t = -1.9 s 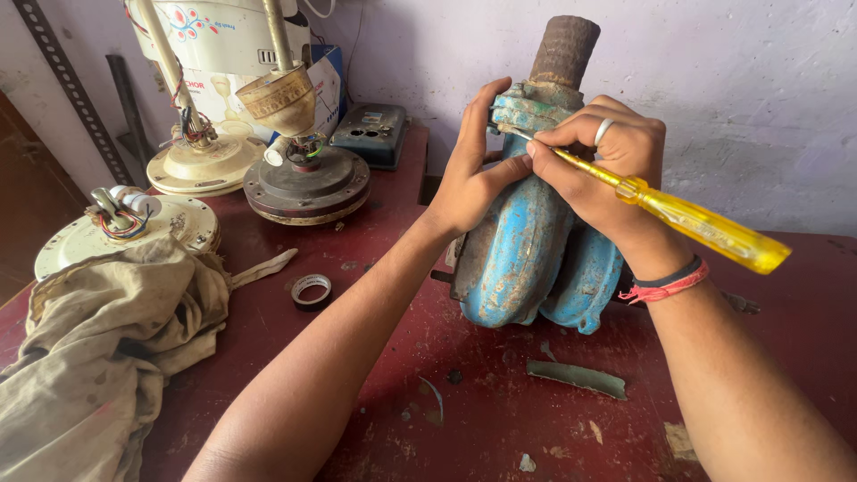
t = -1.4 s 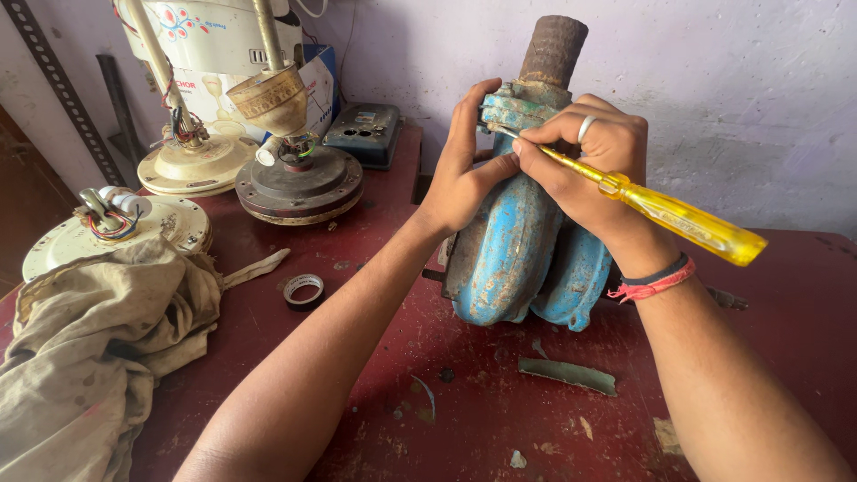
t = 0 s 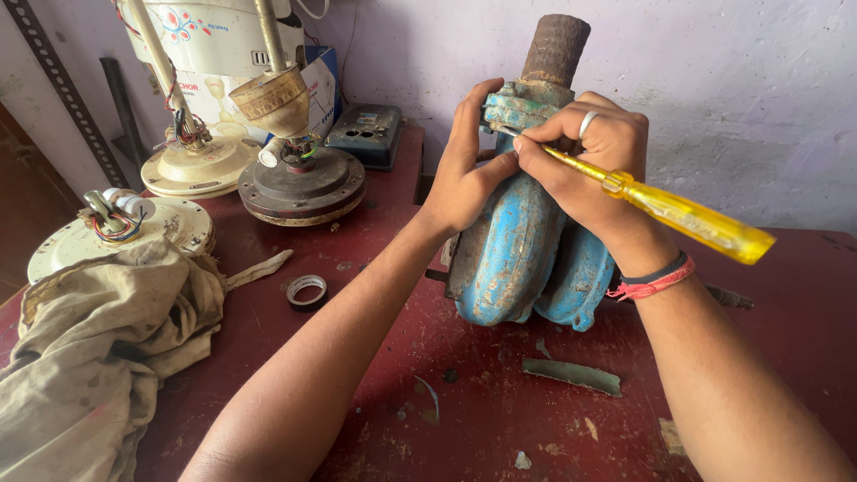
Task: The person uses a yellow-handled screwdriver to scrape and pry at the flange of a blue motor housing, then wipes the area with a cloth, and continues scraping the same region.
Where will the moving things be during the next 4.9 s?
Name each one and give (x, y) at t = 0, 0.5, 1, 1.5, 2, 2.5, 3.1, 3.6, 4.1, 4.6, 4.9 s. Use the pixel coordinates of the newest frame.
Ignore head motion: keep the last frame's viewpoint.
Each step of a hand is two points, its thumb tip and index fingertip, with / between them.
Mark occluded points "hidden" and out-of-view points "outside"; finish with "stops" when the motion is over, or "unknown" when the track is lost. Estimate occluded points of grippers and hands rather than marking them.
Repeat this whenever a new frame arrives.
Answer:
yellow-handled screwdriver: (639, 194) (626, 197) (642, 197) (639, 196) (624, 202) (616, 221) (609, 225) (615, 224) (615, 223) (615, 224) (604, 223)

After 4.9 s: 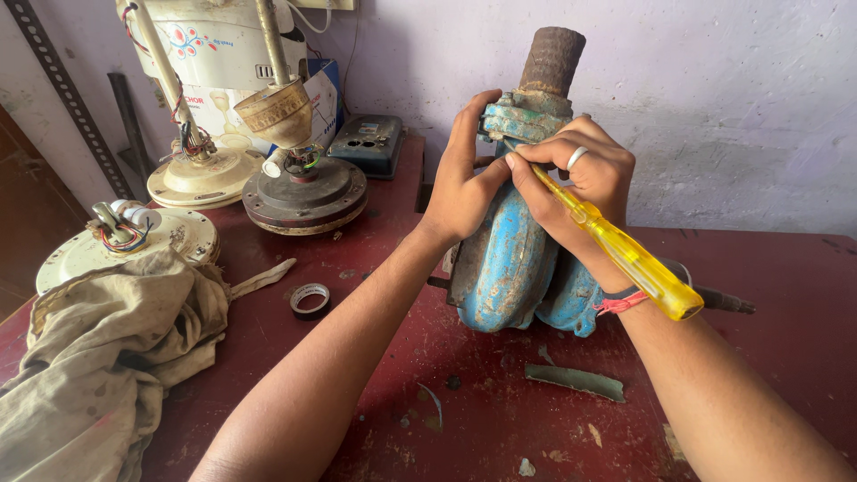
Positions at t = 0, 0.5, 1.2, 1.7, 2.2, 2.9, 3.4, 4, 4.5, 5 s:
yellow-handled screwdriver: (599, 228) (690, 142) (578, 38) (404, 103) (406, 112) (398, 112) stops
left hand: (508, 160)/(497, 90) (546, 184)/(541, 163) (563, 137)/(552, 132) (444, 107)/(434, 100) (448, 106)/(440, 112) stops
right hand: (511, 155)/(523, 157) (545, 103)/(578, 163) (576, 80)/(567, 91) (576, 106)/(573, 125) (561, 114)/(564, 132) stops

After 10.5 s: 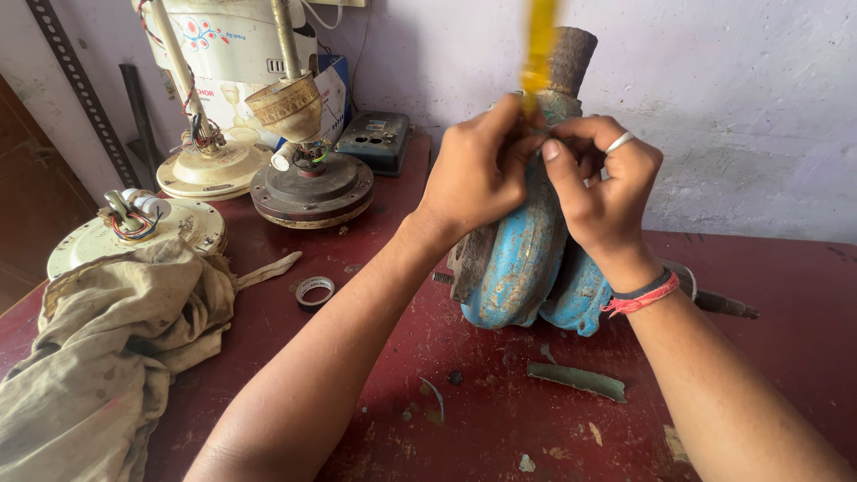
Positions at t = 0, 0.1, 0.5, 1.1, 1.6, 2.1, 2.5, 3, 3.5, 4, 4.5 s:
yellow-handled screwdriver: (536, 70) (579, 82) (670, 162) (608, 229) (603, 233) (607, 223) (606, 227) (609, 225) (609, 220) (601, 218) (598, 229)
left hand: (525, 138)/(529, 120) (531, 153)/(541, 131) (552, 163)/(559, 147) (503, 154)/(500, 158) (503, 141)/(507, 152) (504, 143)/(508, 154) (503, 144)/(509, 153) (507, 147)/(515, 149) stops
right hand: (550, 139)/(556, 136) (549, 143)/(559, 134) (567, 154)/(563, 138) (540, 166)/(536, 157) (526, 164)/(530, 156) stops

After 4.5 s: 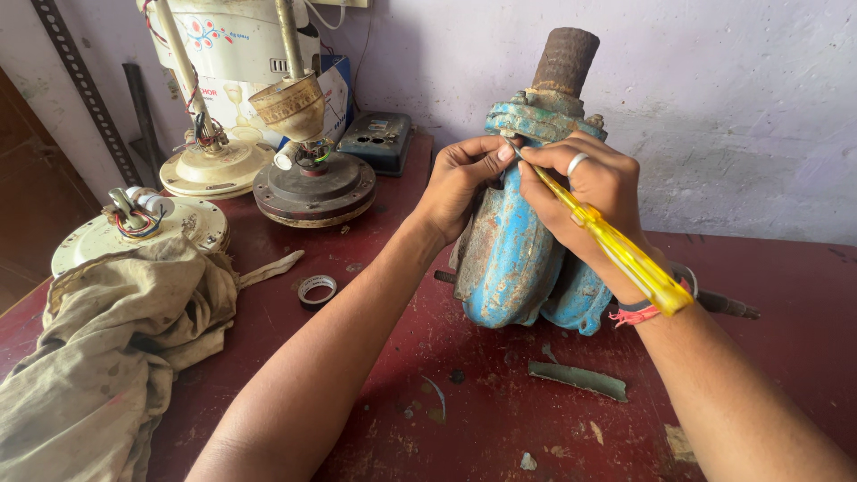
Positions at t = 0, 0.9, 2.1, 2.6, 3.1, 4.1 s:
yellow-handled screwdriver: (599, 228) (595, 229) (610, 230) (615, 225) (600, 242) (617, 229)
left hand: (508, 150)/(517, 148) (508, 149)/(516, 148) (522, 154)/(521, 155) (526, 150)/(524, 154) (527, 152)/(518, 156) (528, 156)/(535, 158)
right hand: (524, 162)/(529, 156) (526, 163)/(527, 154) (535, 161)/(533, 154) (534, 164)/(535, 157) (541, 165)/(550, 168) (541, 162)/(550, 165)

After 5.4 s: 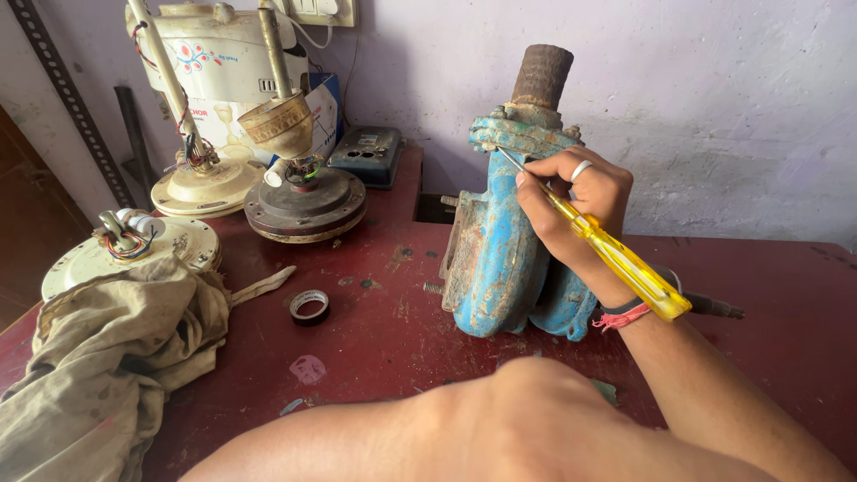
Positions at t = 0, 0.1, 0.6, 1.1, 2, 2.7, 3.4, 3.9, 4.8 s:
left hand: (572, 318)/(595, 411) (583, 326)/(596, 410) (562, 299)/(553, 353) (498, 132)/(498, 139) (498, 154)/(500, 168) (509, 161)/(509, 169) (509, 154)/(508, 172) stops
right hand: (525, 172)/(532, 172) (524, 169)/(530, 172) (524, 167)/(530, 169) (526, 167)/(531, 167) (523, 168)/(534, 168) (523, 166)/(530, 160) (517, 166)/(526, 160) (520, 166)/(529, 163) (515, 167)/(522, 158)

